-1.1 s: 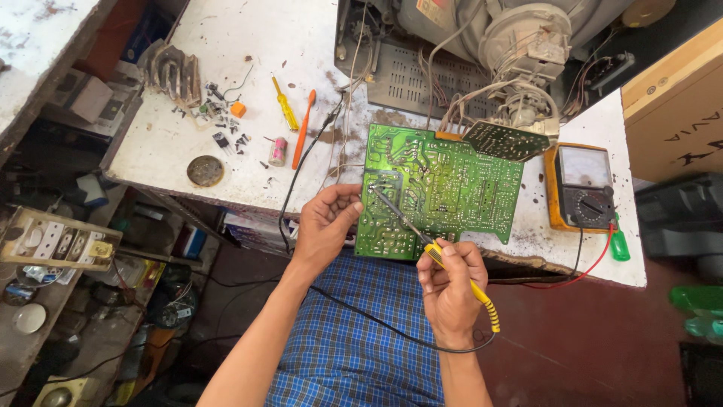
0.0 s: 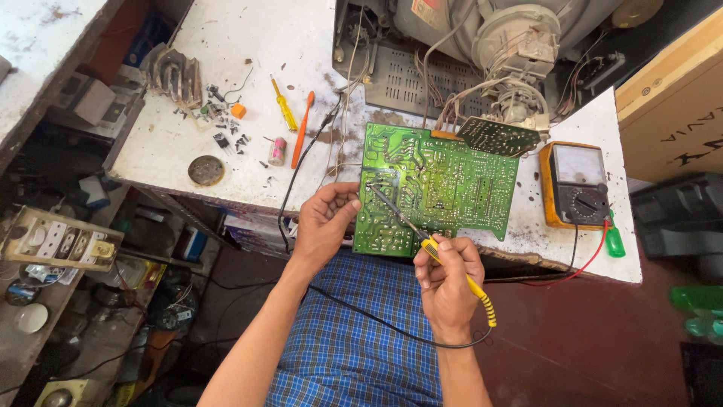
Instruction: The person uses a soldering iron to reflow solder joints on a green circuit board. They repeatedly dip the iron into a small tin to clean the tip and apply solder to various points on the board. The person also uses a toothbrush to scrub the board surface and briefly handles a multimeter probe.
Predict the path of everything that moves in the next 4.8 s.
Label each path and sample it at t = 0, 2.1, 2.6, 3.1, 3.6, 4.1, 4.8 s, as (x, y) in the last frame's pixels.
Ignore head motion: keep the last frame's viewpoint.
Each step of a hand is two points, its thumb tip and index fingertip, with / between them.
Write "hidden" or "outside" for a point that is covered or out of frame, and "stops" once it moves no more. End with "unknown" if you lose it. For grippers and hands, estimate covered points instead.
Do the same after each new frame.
yellow-handled soldering iron: (433, 249) hidden outside (487, 325) (293, 207) (234, 177) (241, 196)
large green circuit board: (434, 190) hidden (418, 192) (414, 192) (419, 179) (388, 184) (413, 190)
right hand: (447, 244)/(438, 245) outside outside outside (283, 211)/(280, 194) (212, 176)/(211, 167) (227, 195)/(229, 189)

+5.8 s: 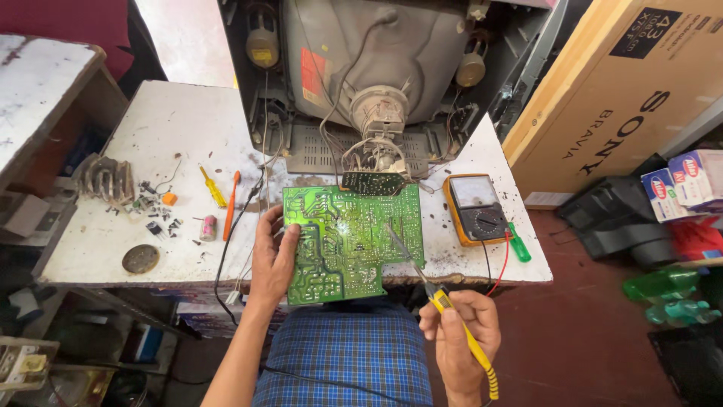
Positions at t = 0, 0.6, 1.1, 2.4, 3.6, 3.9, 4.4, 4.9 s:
yellow-handled soldering iron: (443, 303) (425, 286) (426, 280) (455, 263) (484, 301) (486, 314) (499, 316) (457, 269)
left hand: (295, 228)/(280, 205) (295, 234)/(280, 207) (297, 234)/(283, 209) (297, 236)/(285, 212) stops
right hand: (451, 314)/(456, 298) (424, 296)/(435, 286) (427, 290)/(436, 280) (468, 266)/(468, 262) (500, 302)/(493, 303) (502, 313)/(488, 314) (516, 321)/(505, 322) (466, 277)/(471, 266)

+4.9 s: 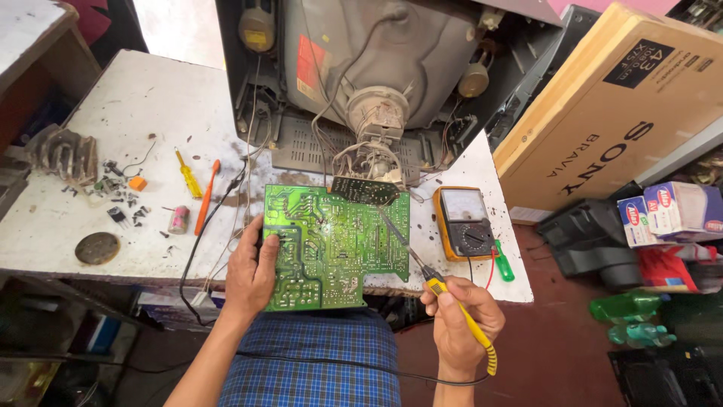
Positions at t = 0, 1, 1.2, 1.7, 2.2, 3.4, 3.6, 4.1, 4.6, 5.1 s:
yellow-handled soldering iron: (438, 288) (440, 284) (441, 283) (438, 284) (442, 284) (472, 336) (462, 337) (474, 329) (437, 290) (435, 288)
right hand: (447, 298)/(453, 287) (451, 292)/(453, 285) (450, 292)/(455, 284) (449, 293)/(451, 284) (455, 290)/(455, 284) (487, 334)/(474, 336) (479, 337)/(467, 338) (489, 336)/(485, 331) (445, 303)/(452, 292) (444, 298)/(449, 288)

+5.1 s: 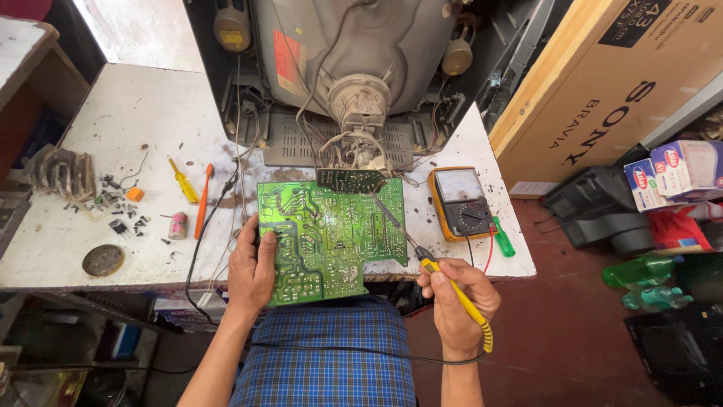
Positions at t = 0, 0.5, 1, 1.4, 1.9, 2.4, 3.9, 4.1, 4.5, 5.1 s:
yellow-handled soldering iron: (430, 268) (431, 268) (437, 263) (447, 269) (477, 308) (477, 314) (471, 297) (471, 297) (456, 300) (350, 277)
right hand: (439, 277)/(444, 267) (440, 276)/(444, 268) (451, 267)/(448, 264) (463, 272)/(458, 272) (492, 307)/(480, 307) (492, 311)/(481, 315) (482, 293)/(479, 305) (484, 295)/(482, 305) (469, 295)/(466, 301) (366, 268)/(362, 279)

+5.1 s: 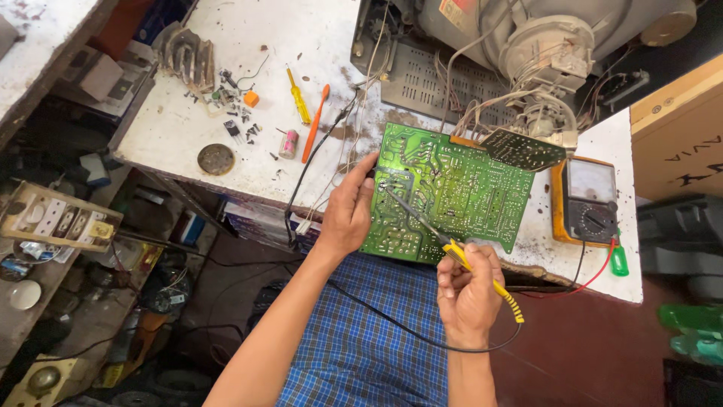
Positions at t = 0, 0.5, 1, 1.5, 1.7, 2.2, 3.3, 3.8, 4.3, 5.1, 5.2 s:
yellow-handled soldering iron: (454, 251) (450, 251) (450, 252) (447, 252) (448, 252) (447, 252) (448, 253) (441, 257) (435, 258) (447, 255) (446, 254)
right hand: (475, 247)/(467, 257) (470, 246)/(461, 255) (469, 247)/(462, 255) (467, 249)/(459, 258) (469, 249)/(461, 256) (468, 250)/(459, 257) (468, 249)/(460, 257) (459, 256)/(451, 264) (451, 258)/(446, 266) (466, 252)/(458, 259) (466, 251)/(457, 258)

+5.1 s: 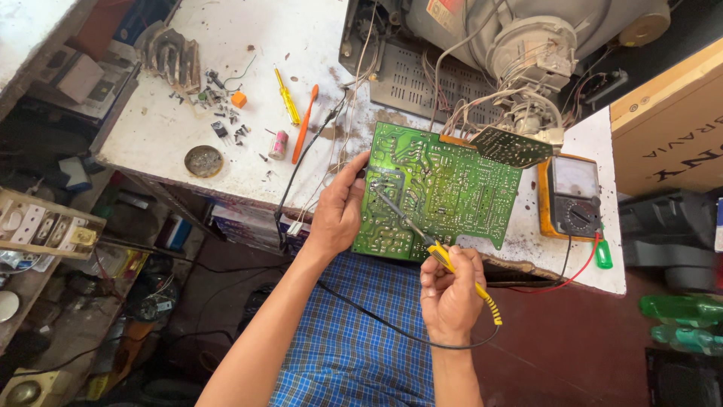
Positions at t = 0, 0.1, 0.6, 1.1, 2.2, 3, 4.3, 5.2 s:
yellow-handled soldering iron: (439, 253) (439, 252) (441, 249) (439, 248) (565, 306) (562, 301) (444, 251) (440, 253)
right hand: (459, 250)/(451, 256) (458, 249)/(450, 256) (458, 245)/(451, 252) (459, 244)/(450, 248) (572, 304)/(571, 311) (569, 299)/(569, 307) (459, 247)/(453, 255) (452, 251)/(449, 259)

